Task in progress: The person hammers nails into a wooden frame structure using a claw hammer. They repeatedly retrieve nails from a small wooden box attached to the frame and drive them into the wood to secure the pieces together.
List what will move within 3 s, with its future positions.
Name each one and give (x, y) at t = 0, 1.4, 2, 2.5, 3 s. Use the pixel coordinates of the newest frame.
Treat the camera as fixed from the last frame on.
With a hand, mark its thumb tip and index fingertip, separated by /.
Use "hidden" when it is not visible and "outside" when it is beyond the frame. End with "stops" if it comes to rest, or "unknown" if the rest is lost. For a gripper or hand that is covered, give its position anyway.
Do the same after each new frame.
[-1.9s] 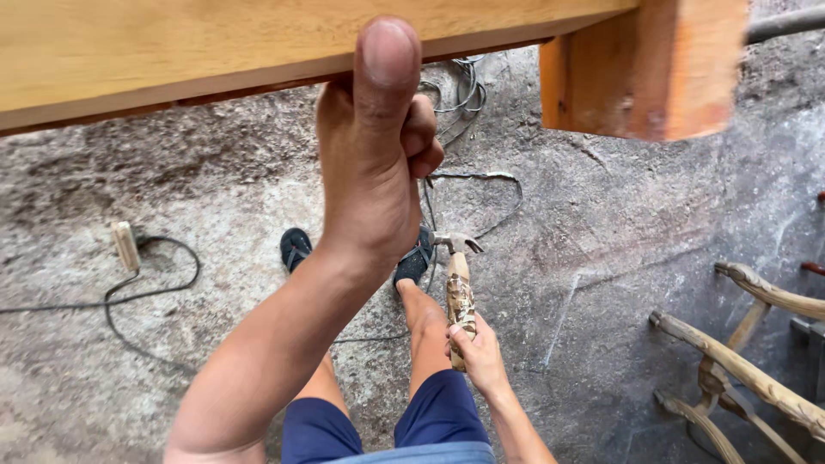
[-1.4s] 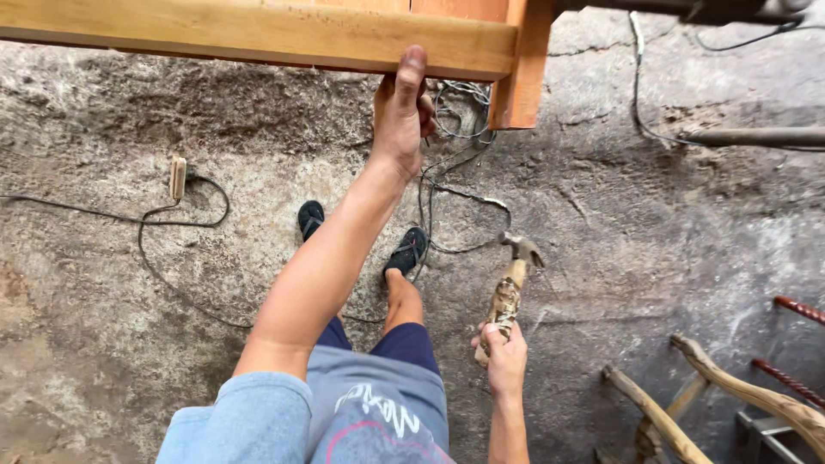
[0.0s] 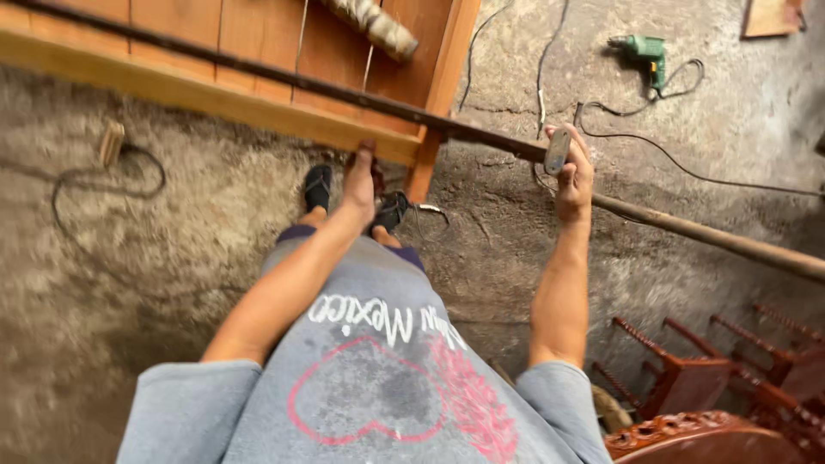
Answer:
claw hammer with wrapped wooden handle: (361, 15) (361, 15) (361, 15) (395, 22) (502, 95)
left hand: (366, 142)/(374, 143) (364, 144)/(359, 131) (331, 191)/(333, 165) (282, 163)/(289, 161) (254, 170)/(267, 153)
right hand: (567, 169)/(550, 129) (551, 136)/(561, 125) (621, 135)/(647, 111) (357, 43)/(382, 23) (466, 102)/(488, 98)

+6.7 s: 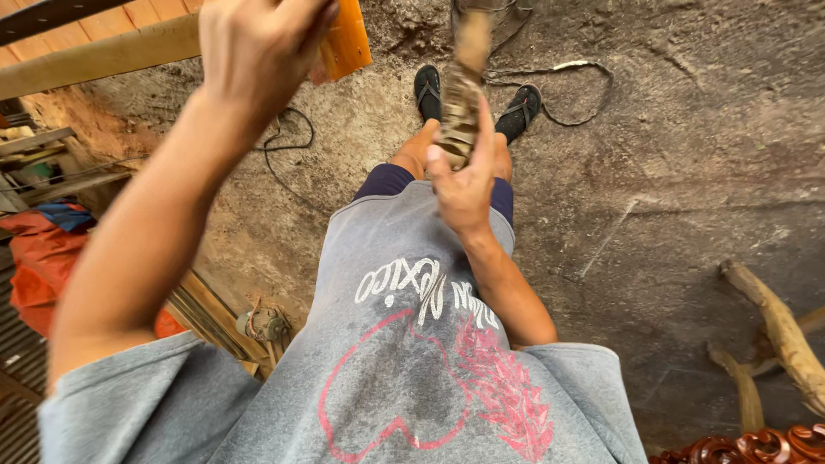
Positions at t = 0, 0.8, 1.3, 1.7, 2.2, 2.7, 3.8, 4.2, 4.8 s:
claw hammer with wrapped wooden handle: (464, 80) (482, 74) (520, 78) (420, 76) (536, 75) (400, 57) (532, 82) (530, 78) (531, 67)
left hand: (310, 26)/(311, 20) (303, 43)/(357, 55) (302, 45)/(360, 53) (304, 40)/(367, 51) (304, 47)/(360, 58) (302, 39)/(367, 50) (299, 43)/(360, 58) (301, 38)/(369, 55) (294, 44)/(362, 56)
right hand: (432, 147)/(471, 100) (451, 139)/(454, 125) (465, 133)/(462, 119) (416, 141)/(424, 134) (481, 142)/(477, 138) (399, 131)/(431, 99) (475, 148)/(466, 138) (478, 141)/(480, 129) (477, 132)/(472, 123)

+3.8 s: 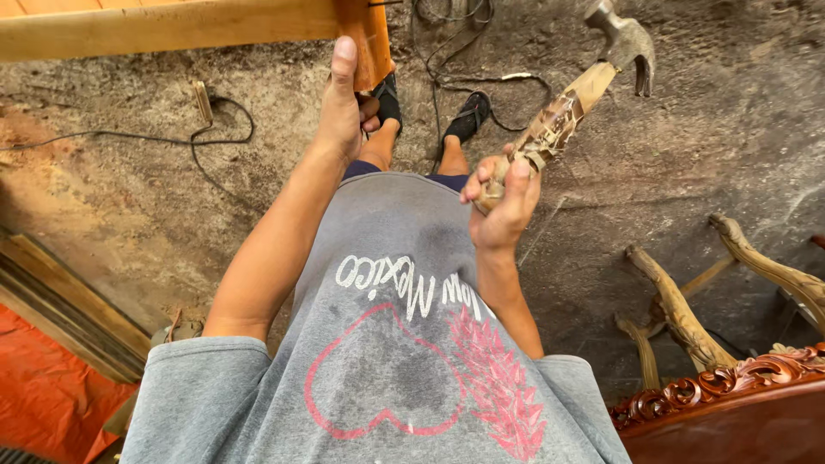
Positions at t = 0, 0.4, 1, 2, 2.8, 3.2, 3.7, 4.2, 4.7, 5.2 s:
claw hammer with wrapped wooden handle: (567, 112) (567, 109) (571, 100) (445, 103) (541, 105) (442, 102) (440, 105) (565, 192) (530, 223) (600, 209)
dark metal nail: (365, 134) (365, 134) (364, 134) hidden (365, 135) hidden hidden hidden (339, 176) (408, 124)
left hand: (341, 55)/(382, 71) (345, 51)/(392, 69) (340, 57)/(384, 69) (345, 54)/(390, 73) (344, 58)/(388, 75) (351, 59)/(388, 80) (353, 56)/(393, 68) (302, 110)/(325, 115) (320, 157)/(320, 131) (396, 154)/(416, 160)
right hand: (514, 166)/(498, 156) (520, 161)/(511, 148) (521, 153)/(507, 143) (454, 154)/(446, 154) (476, 148)/(466, 150) (433, 162)/(441, 150) (429, 162)/(436, 150) (555, 181)/(550, 198) (517, 221)/(517, 234) (581, 222)/(572, 226)

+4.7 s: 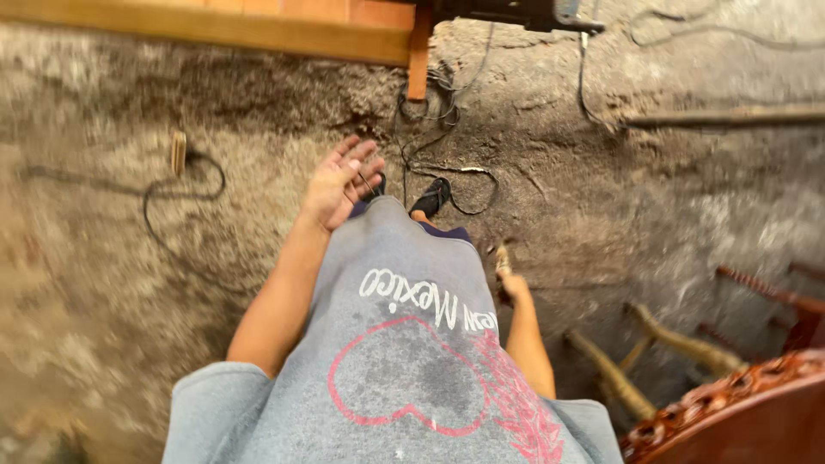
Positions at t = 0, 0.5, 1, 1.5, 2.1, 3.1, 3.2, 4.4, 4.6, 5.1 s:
claw hammer with wrapped wooden handle: (503, 264) (563, 245) (704, 145) (741, 6) outside (670, 23) (656, 52) (565, 210) (540, 190) (507, 190)
dark metal nail: (365, 182) (446, 129) (557, 55) outside hidden hidden hidden hidden hidden hidden
left hand: (353, 161)/(355, 143) (438, 145)/(448, 157) outside outside outside outside outside (469, 46)/(474, 47) (466, 55)/(465, 54) (455, 61)/(439, 62)
right hand: (492, 263)/(492, 276) (550, 255)/(541, 261) (700, 151)/(691, 161) (744, 20)/(734, 37) outside (672, 37)/(678, 48) (655, 68)/(660, 80) (558, 213)/(554, 227) (532, 202)/(529, 213) (499, 209)/(497, 217)

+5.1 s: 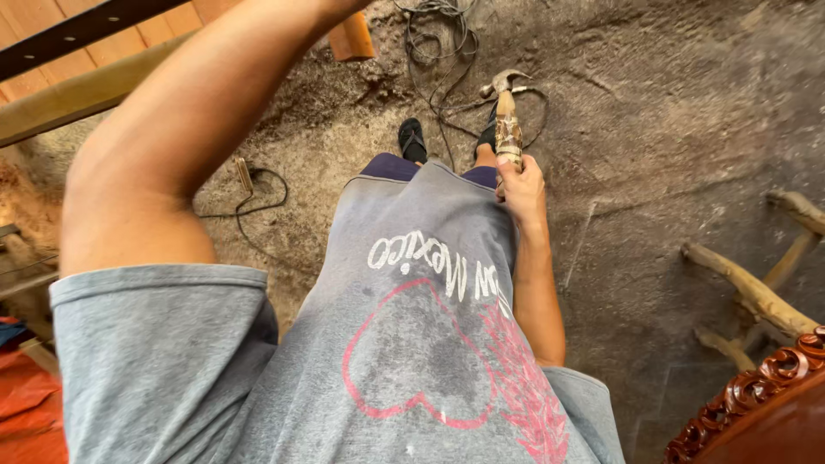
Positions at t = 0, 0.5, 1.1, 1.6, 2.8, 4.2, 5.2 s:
claw hammer with wrapped wooden handle: (508, 129) (574, 101) (726, 39) outside outside hidden hidden
right hand: (501, 154)/(506, 164) (567, 131)/(566, 139) (712, 75)/(705, 82) outside outside unknown

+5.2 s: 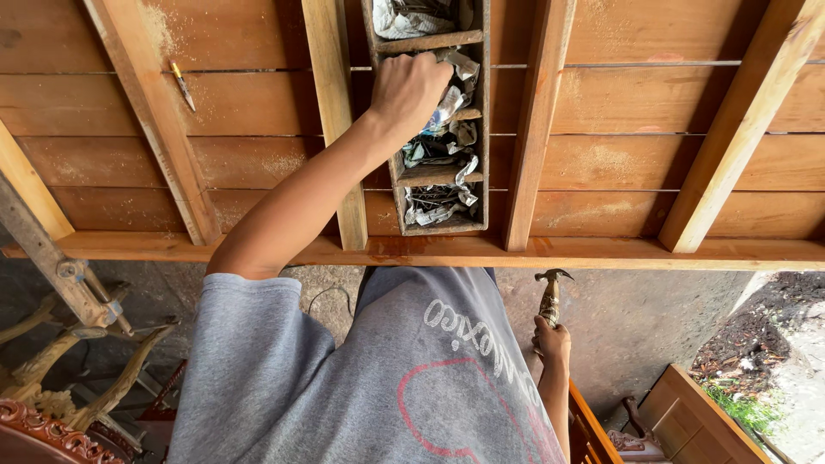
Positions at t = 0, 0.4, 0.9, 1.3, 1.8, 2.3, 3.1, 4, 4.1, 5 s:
claw hammer with wrapped wooden handle: (549, 305) (543, 303) (546, 301) (546, 304) (546, 299) (548, 298) (539, 300) (542, 304) (542, 306) (478, 294)
small bunch of nails: hidden hidden hidden hidden hidden hidden (428, 198) (422, 229) (422, 243) (278, 418)
left hand: (429, 64)/(426, 85) (417, 64)/(423, 61) (427, 87)/(427, 85) (442, 134)/(443, 85) (423, 147)/(429, 144) (444, 148)/(443, 138) (422, 190)/(428, 186) (421, 215)/(421, 218) (415, 228)/(417, 230) (267, 419)/(274, 415)
right hand: (535, 314)/(539, 324) (530, 312)/(533, 322) (533, 309)/(536, 318) (534, 310)/(537, 321) (535, 308)/(540, 318) (537, 311)/(542, 321) (529, 312)/(533, 320) (529, 316)/(533, 322) (528, 316)/(532, 323) (469, 301)/(479, 306)

